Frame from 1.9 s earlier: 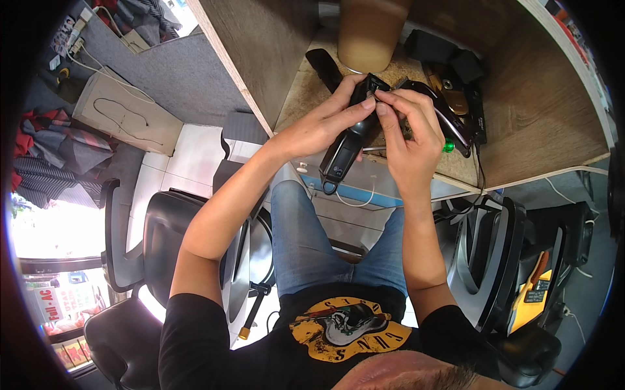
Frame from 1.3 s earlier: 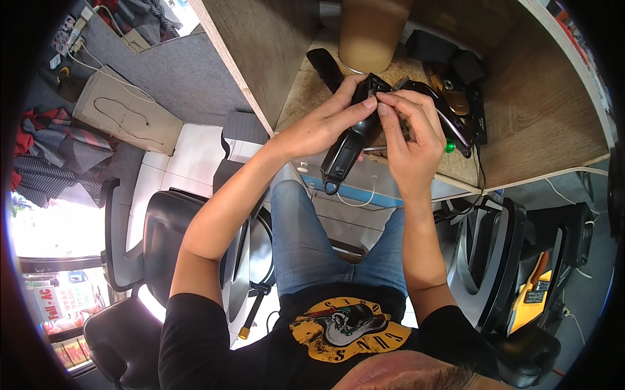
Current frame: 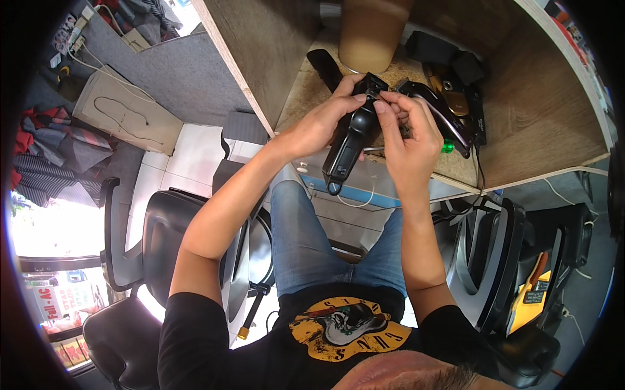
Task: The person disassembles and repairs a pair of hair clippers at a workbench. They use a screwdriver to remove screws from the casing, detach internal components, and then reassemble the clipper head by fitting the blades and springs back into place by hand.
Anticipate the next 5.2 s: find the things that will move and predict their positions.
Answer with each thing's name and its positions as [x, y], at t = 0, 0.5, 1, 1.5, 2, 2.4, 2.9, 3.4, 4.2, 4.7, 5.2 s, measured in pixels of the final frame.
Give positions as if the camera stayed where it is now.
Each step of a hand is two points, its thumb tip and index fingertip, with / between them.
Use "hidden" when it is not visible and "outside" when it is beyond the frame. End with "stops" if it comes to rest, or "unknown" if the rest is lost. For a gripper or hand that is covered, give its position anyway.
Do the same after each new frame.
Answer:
black hair clipper: [353, 134] [352, 133] [351, 134] [351, 134] [348, 127] [346, 127] [337, 124] stops
left hand: [361, 99]/[370, 83] [362, 99]/[369, 82] [366, 97]/[366, 81] [368, 93]/[368, 84] [356, 80]/[369, 80] [350, 80]/[365, 78] [347, 71]/[367, 88] [352, 79]/[367, 84] [354, 83]/[371, 81] stops
right hand: [379, 105]/[386, 97] [374, 108]/[383, 99] [374, 108]/[384, 101] [375, 107]/[384, 99] [375, 106]/[386, 90] [374, 106]/[384, 93] [370, 109]/[382, 92] [361, 109]/[384, 79] [365, 110]/[381, 84] stops

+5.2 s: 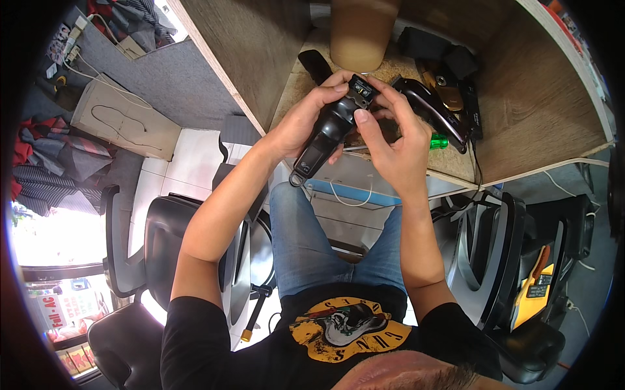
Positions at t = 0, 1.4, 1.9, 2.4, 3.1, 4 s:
black hair clipper: [331, 129] [331, 128] [330, 128] [330, 132] [322, 126] [317, 118]
left hand: [343, 86]/[367, 82] [342, 81]/[364, 82] [343, 82]/[366, 83] [344, 85]/[367, 89] [330, 72]/[361, 98] [318, 61]/[348, 87]
right hand: [358, 113]/[371, 80] [362, 113]/[372, 86] [364, 112]/[373, 86] [363, 115]/[373, 94] [373, 111]/[372, 88] [422, 118]/[422, 111]

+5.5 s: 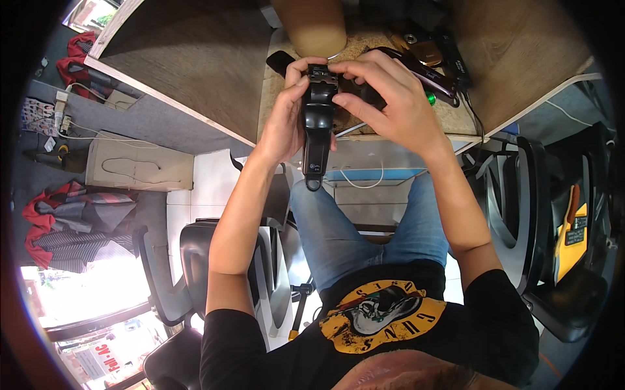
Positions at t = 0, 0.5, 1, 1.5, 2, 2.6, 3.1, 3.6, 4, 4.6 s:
black hair clipper: [318, 123] [316, 123] [314, 123] [308, 119] [293, 114] [294, 114] [298, 117] [300, 118] stops
left hand: [299, 70]/[323, 62] [301, 70]/[328, 70] [290, 68]/[326, 72] [285, 62]/[322, 74] [267, 60]/[307, 77] [269, 59]/[308, 78] [274, 59]/[316, 81] [282, 61]/[318, 75] [283, 60]/[318, 81] [288, 63]/[322, 68]
right hand: [342, 101]/[342, 73] [329, 96]/[335, 80] [326, 98]/[333, 84] [356, 66]/[360, 52] [386, 77]/[384, 70] [384, 78]/[382, 72] [369, 107]/[368, 103] [365, 113]/[372, 107] [367, 108]/[374, 103] [372, 106]/[373, 104]

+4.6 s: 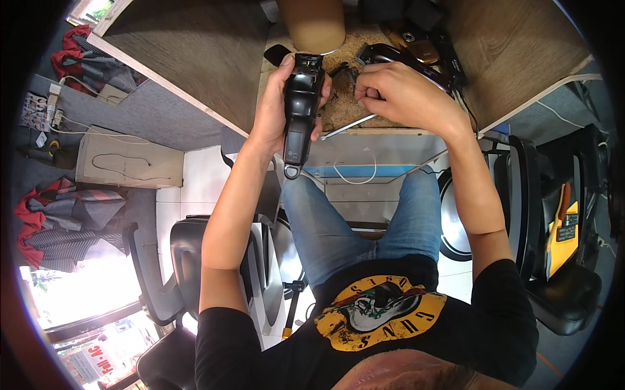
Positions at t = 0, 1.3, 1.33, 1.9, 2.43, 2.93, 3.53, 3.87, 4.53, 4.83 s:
black hair clipper: [301, 112] [308, 122] stops
left hand: [288, 56]/[321, 62] [308, 68]/[328, 71] [309, 68]/[329, 71] [311, 69]/[331, 71] stops
right hand: [369, 101]/[370, 99] [333, 85]/[332, 72] [333, 85]/[332, 73] [338, 87]/[334, 77] [350, 82]/[341, 74] [348, 89]/[339, 82] [353, 88]/[343, 81] [351, 86]/[340, 83] [353, 91]/[340, 82] [351, 92]/[339, 83]

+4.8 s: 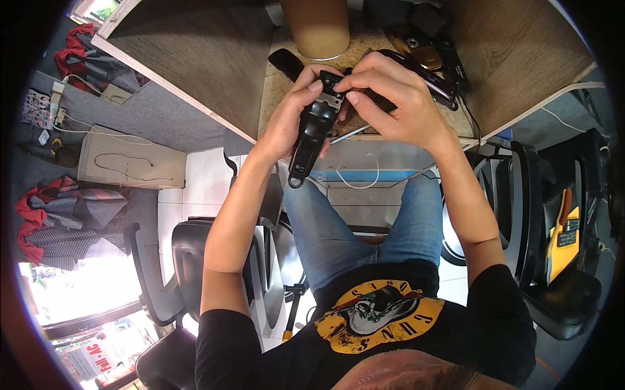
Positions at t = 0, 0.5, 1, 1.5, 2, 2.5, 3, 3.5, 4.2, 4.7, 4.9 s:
left hand: [318, 78]/[339, 78] [318, 82]/[338, 78] [317, 92]/[338, 82] [320, 96]/[340, 86] [319, 104]/[341, 85] [321, 103]/[338, 90] [319, 109]/[341, 87] [317, 111]/[341, 90] [312, 110]/[340, 89] [332, 134]/[340, 84] [333, 134]/[341, 85]
right hand: [356, 98]/[344, 89] [358, 97]/[348, 88] [363, 101]/[352, 97] [367, 114]/[352, 106] [363, 109]/[355, 101] [363, 118]/[350, 111] [355, 121]/[348, 112] [350, 124]/[348, 110] [355, 115]/[345, 105] stops

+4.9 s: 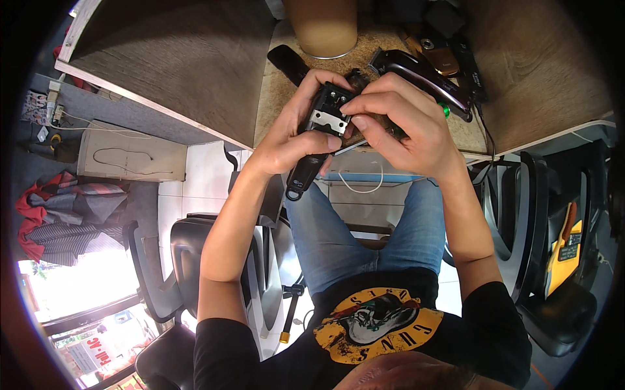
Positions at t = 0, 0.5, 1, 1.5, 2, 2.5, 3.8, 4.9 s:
black hair clipper: [316, 139] [316, 139] [316, 139] [303, 132] [309, 134] [317, 137] [318, 137] [317, 125]
left hand: [336, 144]/[346, 87] [335, 143]/[347, 86] [335, 143]/[346, 86] [298, 113]/[329, 75] [303, 110]/[335, 81] [309, 84]/[341, 84] [307, 76]/[340, 80] [323, 82]/[332, 65]
right hand: [359, 123]/[352, 112] [365, 118]/[355, 110] [371, 116]/[355, 106] [368, 109]/[352, 92] [359, 119]/[338, 102] [364, 119]/[349, 108] [368, 107]/[362, 94] [408, 133]/[408, 119]

